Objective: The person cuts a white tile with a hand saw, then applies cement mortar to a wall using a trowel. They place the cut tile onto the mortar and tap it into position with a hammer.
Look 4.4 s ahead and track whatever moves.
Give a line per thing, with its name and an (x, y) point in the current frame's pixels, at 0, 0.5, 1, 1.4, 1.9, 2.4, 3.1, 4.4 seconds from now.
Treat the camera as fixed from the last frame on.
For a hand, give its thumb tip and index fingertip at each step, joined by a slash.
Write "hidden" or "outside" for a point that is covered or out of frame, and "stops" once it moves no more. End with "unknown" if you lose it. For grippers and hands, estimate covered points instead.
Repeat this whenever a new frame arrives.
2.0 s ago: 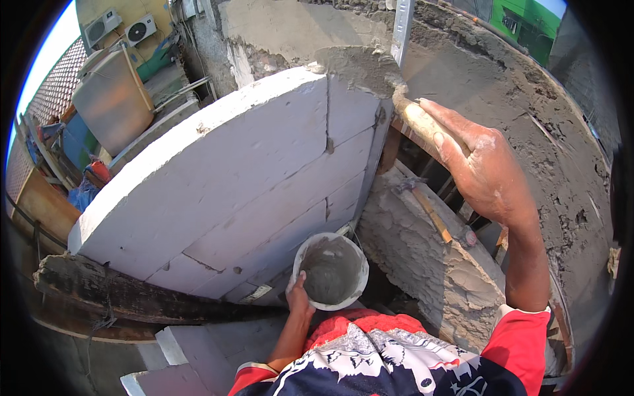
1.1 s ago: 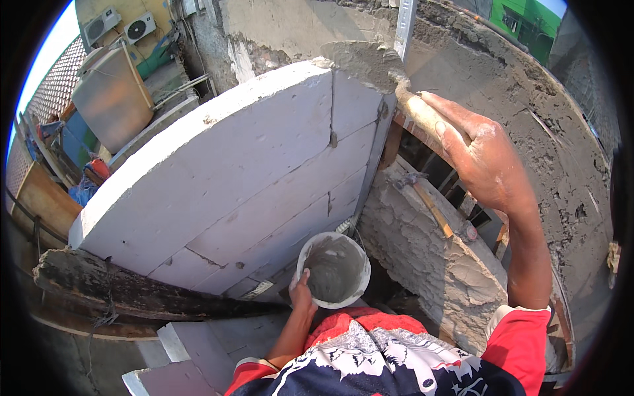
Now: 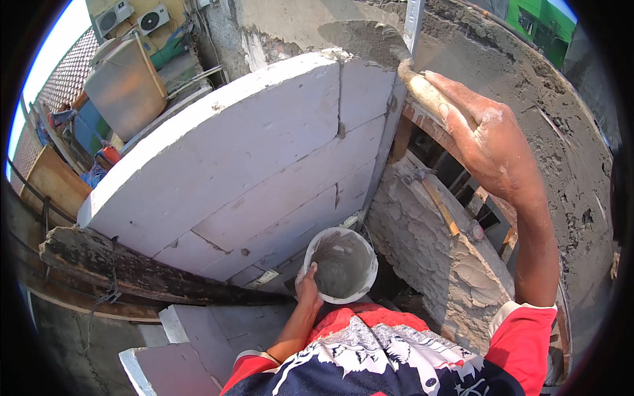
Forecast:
white mortar bucket: (340, 265) (342, 266) (344, 268) (338, 271) (327, 276) (325, 283) (301, 304) (343, 280)
wooden-handled trowel: (396, 59) (399, 67) (371, 127) (363, 137) (372, 276) (378, 250) (313, 208) (373, 282)
left hand: (314, 264)/(316, 258) (316, 264)/(317, 258) (318, 267)/(318, 260) (311, 273)/(311, 265) (304, 284)/(300, 273) (305, 293)/(301, 285) (283, 317)/(279, 308) (320, 285)/(313, 278)
right hand: (451, 116)/(432, 81) (444, 124)/(431, 93) (377, 186)/(383, 158) (372, 194)/(372, 171) (396, 297)/(393, 281) (392, 282)/(389, 275) (319, 237)/(312, 243) (396, 297)/(399, 286)

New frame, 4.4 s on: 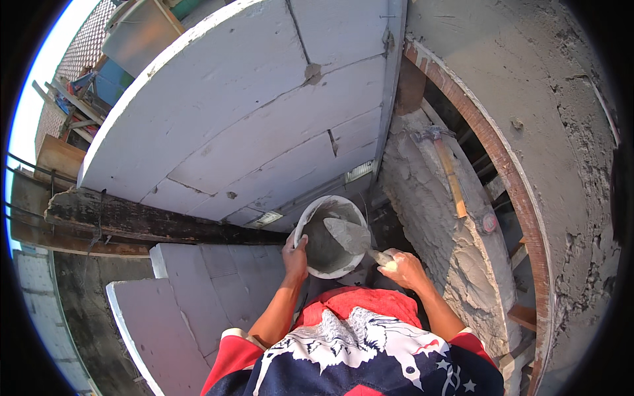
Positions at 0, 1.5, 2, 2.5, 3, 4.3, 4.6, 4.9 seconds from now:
white mortar bucket: (332, 237) (337, 269) (361, 246) (386, 239) (390, 241) (392, 233) (384, 231) (384, 231)
wooden-handled trowel: (361, 246) (346, 271) (363, 254) (380, 245) (383, 241) (388, 225) (381, 225) (381, 225)
left hand: (306, 238)/(302, 229) (323, 274)/(321, 270) (335, 293)/(328, 288) (344, 309)/(338, 302) (338, 310)/(335, 305) (328, 306)/(327, 300) stops
right hand: (380, 269)/(389, 257) (354, 265)/(355, 263) (364, 254)/(367, 256) (393, 246)/(393, 248) (399, 242)/(397, 244) (405, 234)/(404, 236) (401, 232)/(401, 233) (389, 243)/(394, 245)

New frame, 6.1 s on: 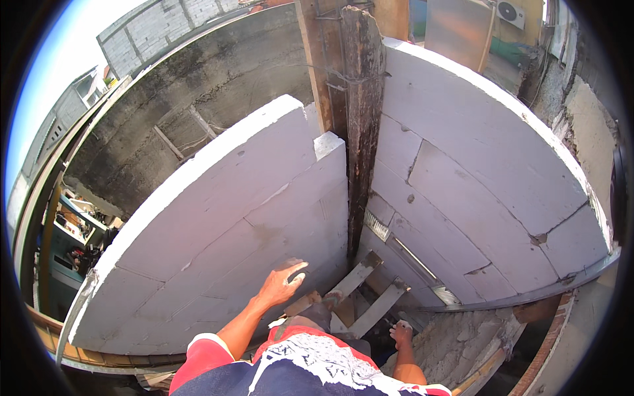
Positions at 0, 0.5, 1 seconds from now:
left hand: (302, 279)/(304, 265) (329, 283)/(333, 276) (331, 284)/(334, 279)
right hand: (399, 322)/(397, 320) (391, 334)/(392, 334) (440, 376)/(451, 372)

